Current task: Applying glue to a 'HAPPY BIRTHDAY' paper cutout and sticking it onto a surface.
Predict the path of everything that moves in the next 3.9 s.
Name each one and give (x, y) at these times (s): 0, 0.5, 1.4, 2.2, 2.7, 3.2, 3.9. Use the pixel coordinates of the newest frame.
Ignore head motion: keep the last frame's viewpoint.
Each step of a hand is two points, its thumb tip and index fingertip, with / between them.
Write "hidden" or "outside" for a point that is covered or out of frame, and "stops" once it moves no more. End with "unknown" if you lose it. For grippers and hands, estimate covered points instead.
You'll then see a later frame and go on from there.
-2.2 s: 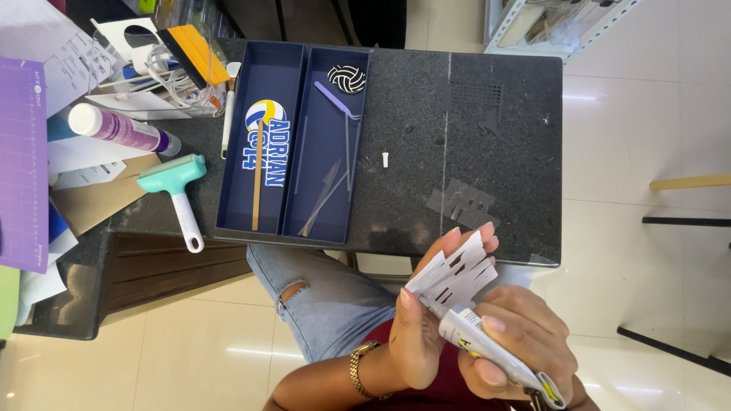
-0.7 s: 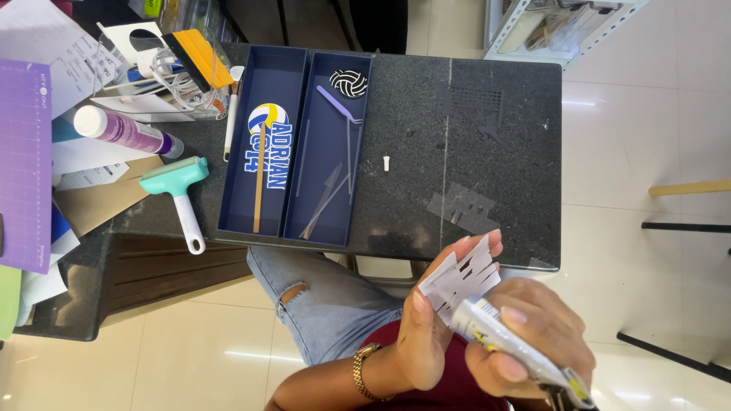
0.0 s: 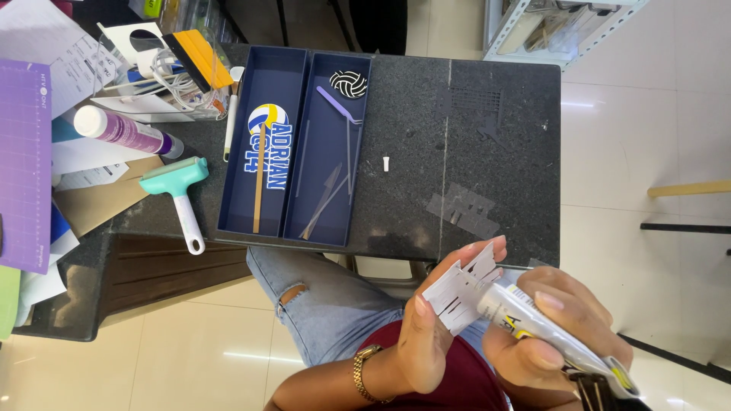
HAPPY BIRTHDAY paper cutout: (461, 290) (457, 283) (455, 287) (347, 253) (401, 218) stops
glue tube with binder clip: (548, 335) (517, 348) (530, 336) (571, 221) (604, 240) (611, 246) (570, 222)
small white glue cap: (386, 163) (386, 163) (386, 163) (386, 163) (386, 163) (428, 186) (541, 248)
left hand: (419, 298)/(480, 248) (419, 297)/(475, 245) (415, 297)/(472, 244) (319, 254)/(341, 210) (381, 196)/(402, 191) (398, 169)/(376, 164) (517, 254)/(522, 242)
right hand: (550, 355)/(562, 311) (508, 361)/(512, 310) (527, 351)/(532, 309) (587, 225)/(570, 207) (622, 230)/(602, 231) (636, 242)/(601, 237) (581, 219)/(559, 211)

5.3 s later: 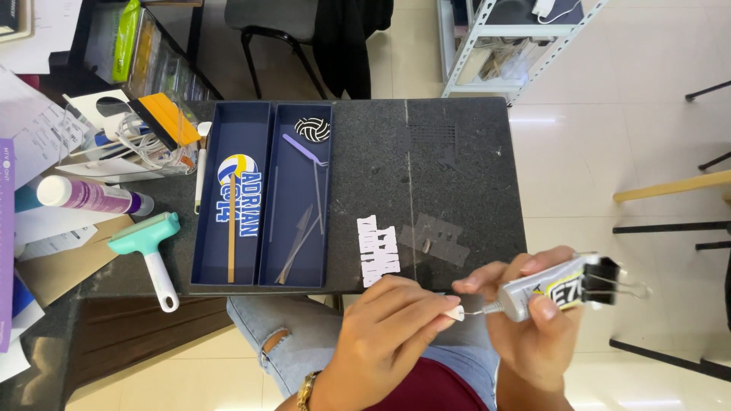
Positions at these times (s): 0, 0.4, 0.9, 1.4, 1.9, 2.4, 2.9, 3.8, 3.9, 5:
HAPPY BIRTHDAY paper cutout: (378, 249) (378, 249) (378, 249) (378, 249) (381, 253) (399, 280) (404, 292) (386, 322) (388, 342) (452, 267)
glue tube with binder clip: (552, 289) (510, 294) (408, 255) (348, 165) stops
small white glue cap: (456, 313) (433, 307) (384, 242) (357, 208) (341, 186) stops
clear plastic backing cutout: (435, 240) (435, 240) (435, 240) (435, 240) (435, 240) (435, 240) (435, 240) (435, 240) (435, 240) (414, 243)
left hand: (447, 316)/(455, 306) (425, 311)/(424, 300) (354, 284)/(355, 275) (338, 191)/(332, 197) (374, 211)/(367, 214) (384, 244)/(376, 250) (384, 259)/(378, 257) (374, 309)/(422, 295) (381, 321)/(429, 305) (424, 289)/(416, 250)
right hand: (538, 300)/(530, 274) (476, 300)/(486, 276) (382, 265)/(391, 255) (405, 301)/(408, 289) (388, 309)/(388, 313) (427, 282)/(386, 292) (433, 287)/(395, 300) (426, 330)/(428, 303) (421, 343)/(415, 323) (468, 292)/(464, 257)

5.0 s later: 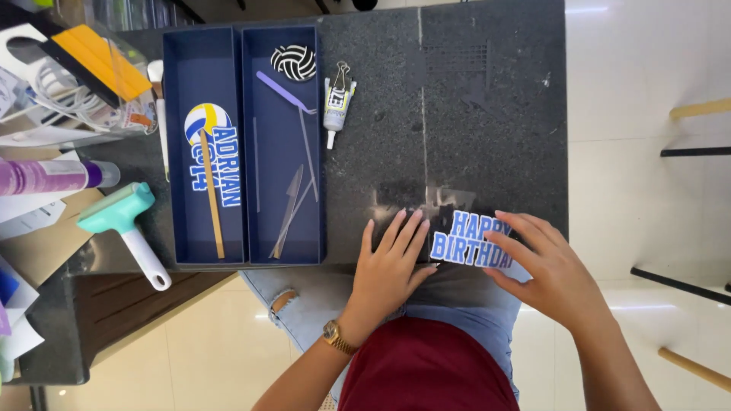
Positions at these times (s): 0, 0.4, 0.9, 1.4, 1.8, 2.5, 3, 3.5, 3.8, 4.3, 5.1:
HAPPY BIRTHDAY paper cutout: (471, 242) (449, 226) (443, 216) (441, 213) (440, 214) (440, 215) (441, 215) (440, 213) (439, 223) (421, 256) (446, 326)
clear plastic backing cutout: (425, 209) (419, 209) (410, 209) hidden hidden hidden hidden hidden hidden hidden (446, 326)
left hand: (435, 266)/(426, 222) (412, 248)/(399, 214) (411, 230)/(396, 202) (408, 226)/(396, 203) (408, 225)/(399, 203) (408, 226)/(400, 203) (420, 232)/(418, 208) (421, 232)/(421, 212) (425, 256)/(417, 229) (427, 268)/(427, 275) (396, 335)/(410, 340)
right hand: (489, 273)/(486, 235) (466, 247)/(460, 219) (460, 236)/(451, 208) (455, 232)/(451, 204) (454, 231)/(451, 205) (455, 234)/(451, 206) (455, 235)/(450, 207) (455, 234)/(450, 206) (453, 243)/(447, 216) (437, 274)/(430, 242) (460, 318)/(458, 316)

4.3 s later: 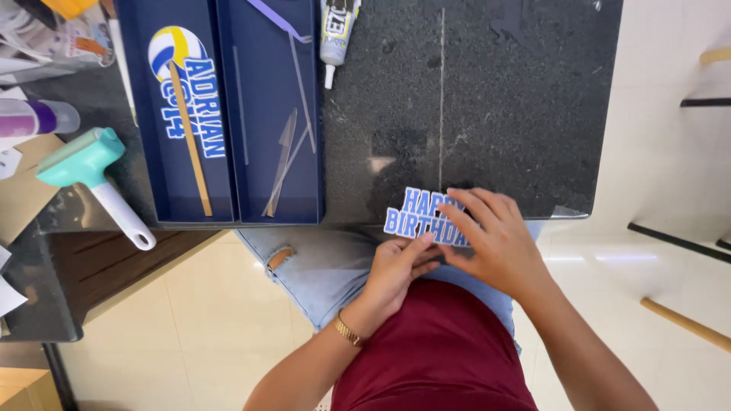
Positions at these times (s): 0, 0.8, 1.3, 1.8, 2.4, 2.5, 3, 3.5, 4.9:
HAPPY BIRTHDAY paper cutout: (425, 219) (455, 311) (447, 339) (452, 344) (454, 347) (454, 348) (452, 357) (448, 348) (442, 278)
clear plastic backing cutout: hidden (455, 311) (447, 339) (452, 344) (454, 347) (454, 348) (452, 357) (448, 348) (442, 278)
left hand: (432, 233)/(430, 239) (404, 322)/(423, 335) (435, 328)/(411, 248) (439, 324)/(418, 255) (439, 322)/(422, 255) (439, 322)/(424, 254) (458, 333)/(432, 244) (438, 287)/(416, 223) (424, 283)/(385, 193)
right hand: (443, 240)/(437, 206) (474, 298)/(472, 296) (466, 314)/(467, 291) (469, 307)/(464, 302) (471, 306)/(466, 311) (471, 308)/(466, 312) (468, 312)/(467, 319) (489, 293)/(492, 322) (485, 301)/(489, 317)

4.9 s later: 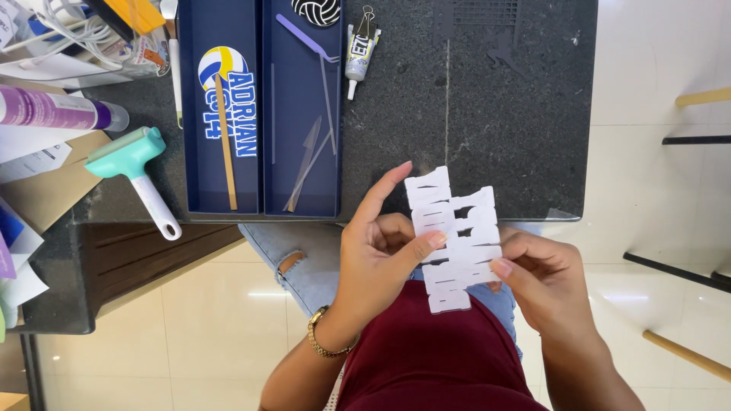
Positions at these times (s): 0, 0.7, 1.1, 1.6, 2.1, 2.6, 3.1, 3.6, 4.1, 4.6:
HAPPY BIRTHDAY paper cutout: (455, 239) (490, 211) (492, 211) (494, 214) (477, 225) (484, 231) (480, 239) (473, 258) (472, 276) (449, 252)
clear plastic backing cutout: (455, 239) (490, 211) (492, 211) (494, 214) (477, 225) (484, 231) (480, 239) (473, 258) (472, 276) (449, 252)
left hand: (441, 236)/(407, 166) (461, 271)/(426, 189) (462, 269)/(435, 196) (464, 281)/(442, 201) (459, 250)/(447, 191) (465, 257)/(464, 209) (469, 258)/(477, 240) (460, 256)/(461, 257) (469, 270)/(411, 297) (443, 249)/(405, 288)
right hand: (492, 262)/(495, 278) (518, 254)/(517, 264) (519, 254)/(521, 268) (524, 257)/(524, 271) (506, 263)/(504, 267) (507, 256)/(506, 257) (504, 261)/(505, 267) (500, 248)/(482, 229) (477, 225)/(481, 240) (502, 264)/(484, 259)

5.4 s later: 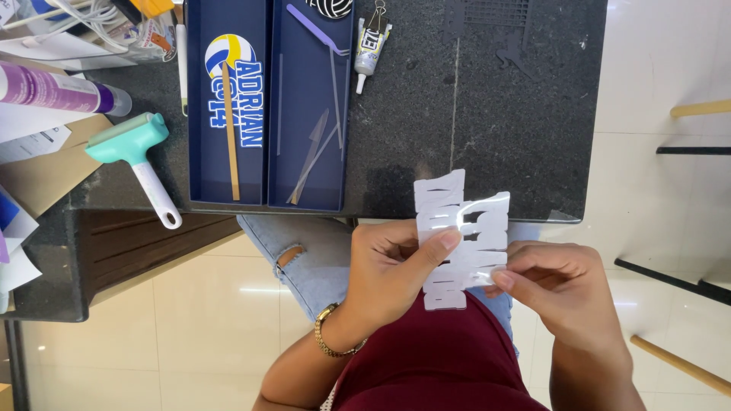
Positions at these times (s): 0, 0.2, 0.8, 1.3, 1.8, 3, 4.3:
HAPPY BIRTHDAY paper cutout: (460, 240) (460, 240) (462, 240) (480, 222) (487, 217) (451, 156) (423, 141)
clear plastic backing cutout: (460, 240) (460, 240) (462, 240) (480, 222) (487, 217) hidden hidden
left hand: (453, 235)/(424, 274) (453, 235)/(436, 269) (457, 239)/(449, 259) (463, 275)/(465, 228) (473, 304)/(460, 206) (446, 186)/(447, 137) (450, 183)/(451, 143)
right hand: (494, 276)/(493, 284) (495, 276)/(494, 287) (497, 277)/(498, 287) (508, 266)/(507, 273) (511, 264)/(510, 268) (452, 186)/(452, 151) (414, 159)/(422, 108)

